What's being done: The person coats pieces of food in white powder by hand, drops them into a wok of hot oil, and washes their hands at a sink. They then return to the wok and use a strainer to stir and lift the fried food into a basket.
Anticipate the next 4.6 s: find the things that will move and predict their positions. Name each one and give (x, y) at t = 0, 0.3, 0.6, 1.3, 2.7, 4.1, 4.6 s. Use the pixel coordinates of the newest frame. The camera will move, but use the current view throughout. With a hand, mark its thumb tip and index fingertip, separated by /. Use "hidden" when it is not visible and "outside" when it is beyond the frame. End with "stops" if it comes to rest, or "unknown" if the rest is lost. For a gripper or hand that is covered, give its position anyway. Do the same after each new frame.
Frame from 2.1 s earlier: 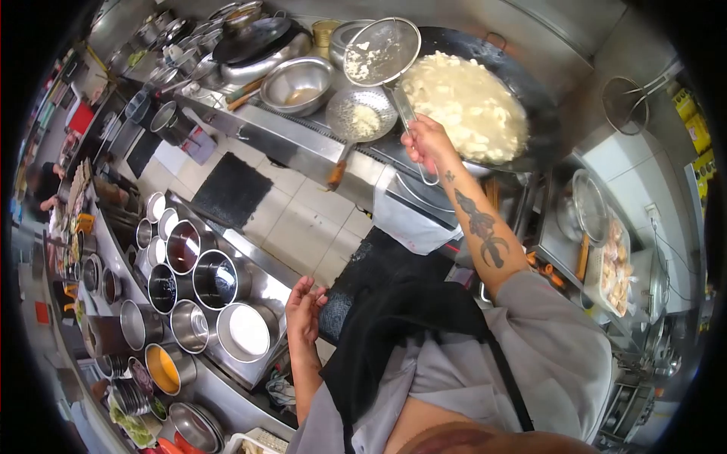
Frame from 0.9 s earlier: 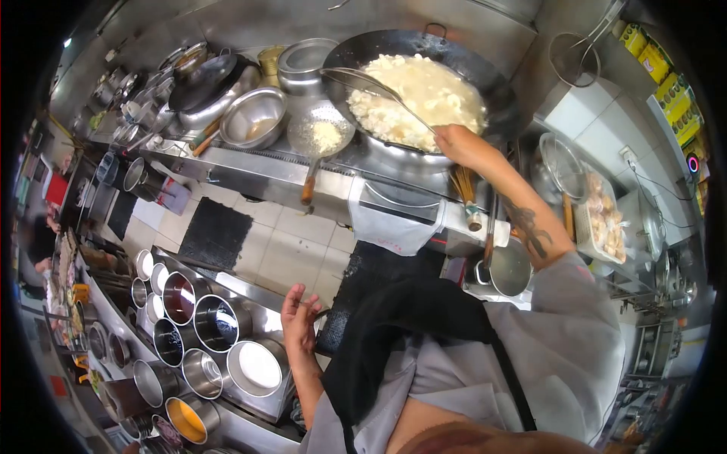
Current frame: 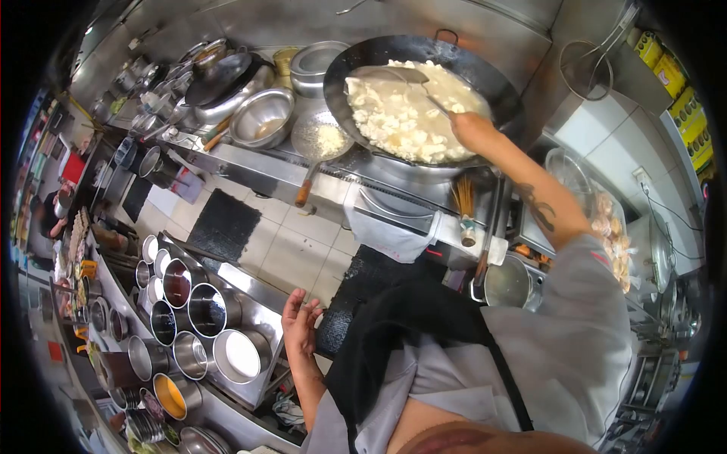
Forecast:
metal-handled mesh skimmer: (401, 79) (396, 54) (397, 68) (426, 56) (461, 78) (514, 95) (513, 104)
left hand: (309, 306)/(300, 292) (305, 310)/(294, 296) (316, 296)/(305, 281) (323, 320)/(310, 306) (322, 305)/(311, 290) (438, 252)/(469, 207) (334, 306)/(333, 281)
right hand: (459, 125)/(456, 123) (460, 106)/(460, 106) (444, 102)/(442, 103) (457, 77)/(456, 76) (508, 91)/(509, 93) (548, 141)/(542, 135) (549, 150)/(542, 152)

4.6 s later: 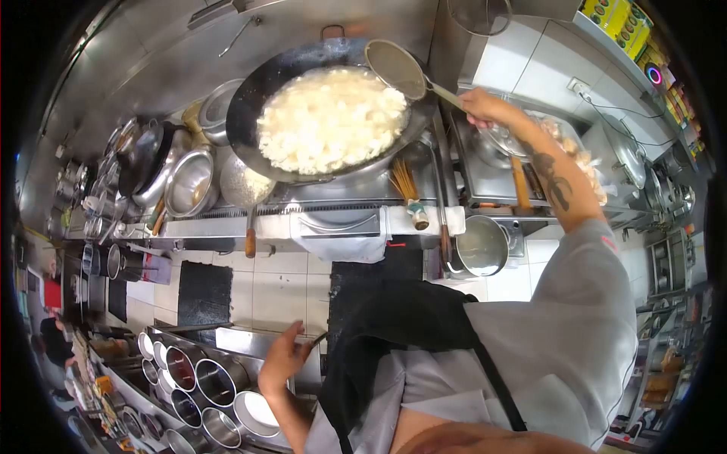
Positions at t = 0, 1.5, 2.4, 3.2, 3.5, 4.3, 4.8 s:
metal-handled mesh skimmer: (408, 75) (348, 78) (368, 87) (378, 85) (383, 77) (378, 50) (351, 81)
left hand: (309, 344)/(299, 322) (328, 366)/(304, 335) (283, 385)/(266, 347) (304, 384)/(288, 340) (308, 387)/(293, 345) (310, 386)/(298, 344) (301, 395)/(284, 354)
right hand: (463, 104)/(458, 109) (379, 92)/(382, 92) (406, 114)/(412, 124) (403, 112)/(407, 118) (416, 119)/(416, 119) (408, 98)/(400, 94) (403, 99)/(400, 103)

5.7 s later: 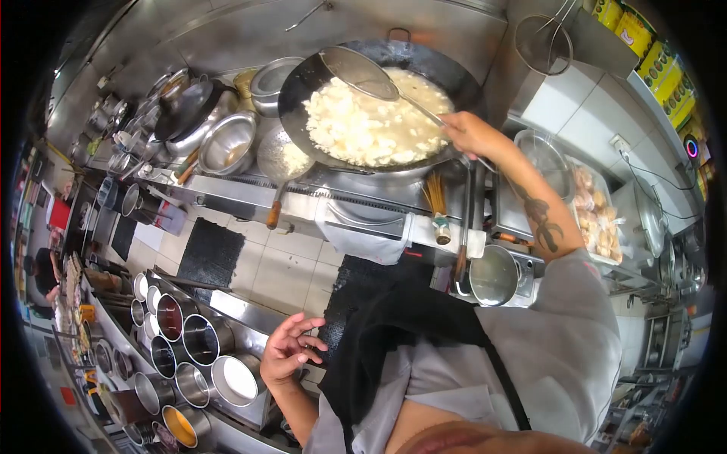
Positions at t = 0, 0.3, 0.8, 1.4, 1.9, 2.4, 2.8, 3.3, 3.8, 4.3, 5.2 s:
metal-handled mesh skimmer: (375, 83) (372, 74) (452, 90) (455, 91) (474, 88) (422, 84) (424, 84) (430, 88) (474, 95) (486, 93) (414, 60)
wooden-handled mesh strainer basket: (544, 168) (544, 168) (544, 168) (544, 168) (544, 168) (544, 168) (544, 168) (544, 168) (544, 168) (552, 152) (364, 87)
left hand: (308, 357)/(303, 313) (301, 358)/(295, 314) (311, 353)/(307, 311) (321, 354)/(317, 314) (322, 349)/(317, 308) (329, 353)/(316, 312) (315, 364)/(302, 320) (329, 322)/(332, 285) (528, 236)/(529, 238) (553, 208)/(551, 212) (377, 128)/(377, 128)
right hand: (443, 129)/(431, 124) (428, 112)/(420, 110) (489, 122)/(484, 127) (488, 114)/(485, 117) (508, 104)/(507, 108) (443, 105)/(443, 110) (447, 100)/(446, 102) (463, 125)/(465, 133) (484, 132)/(487, 140) (513, 132)/(517, 137) (453, 129)/(444, 123)

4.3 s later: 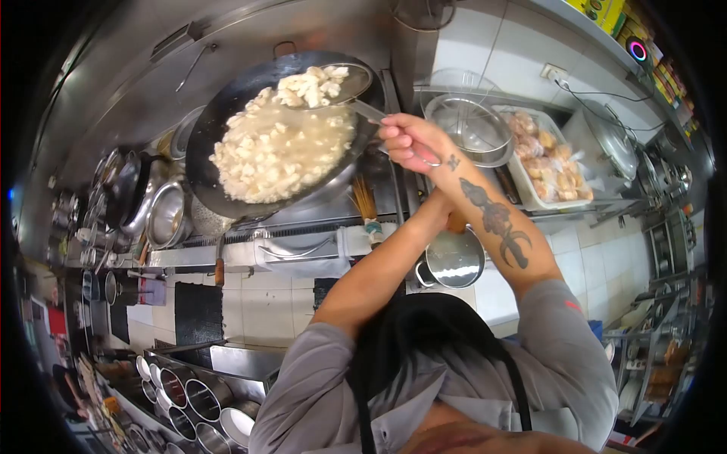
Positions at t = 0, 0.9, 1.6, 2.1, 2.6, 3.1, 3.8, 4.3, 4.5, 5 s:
metal-handled mesh skimmer: (336, 93) (248, 99) (301, 52) (337, 90) (333, 94) (305, 105) (275, 90) (264, 81) (296, 70) (358, 99)
wooden-handled mesh strainer basket: (465, 113) (243, 129) (252, 133) (228, 149) (204, 160) (209, 165) (255, 130) (257, 135) (247, 140) (211, 135)
left hand: (474, 183)/(474, 187) (245, 180)/(246, 179) (258, 193)/(260, 192) (230, 206)/(233, 201) (210, 219)/(214, 213) (217, 220)/(220, 219) (264, 170)/(263, 173) (264, 184)/(263, 186) (251, 192)/(250, 193) (206, 199)/(209, 197)
right hand: (385, 121)/(391, 126) (311, 151)/(302, 147) (361, 100)/(352, 94) (375, 103)/(374, 109) (366, 107)/(365, 111) (341, 116)/(343, 120) (353, 113)/(345, 114) (340, 109)/(333, 113) (359, 99)/(351, 101) (404, 102)/(404, 107)

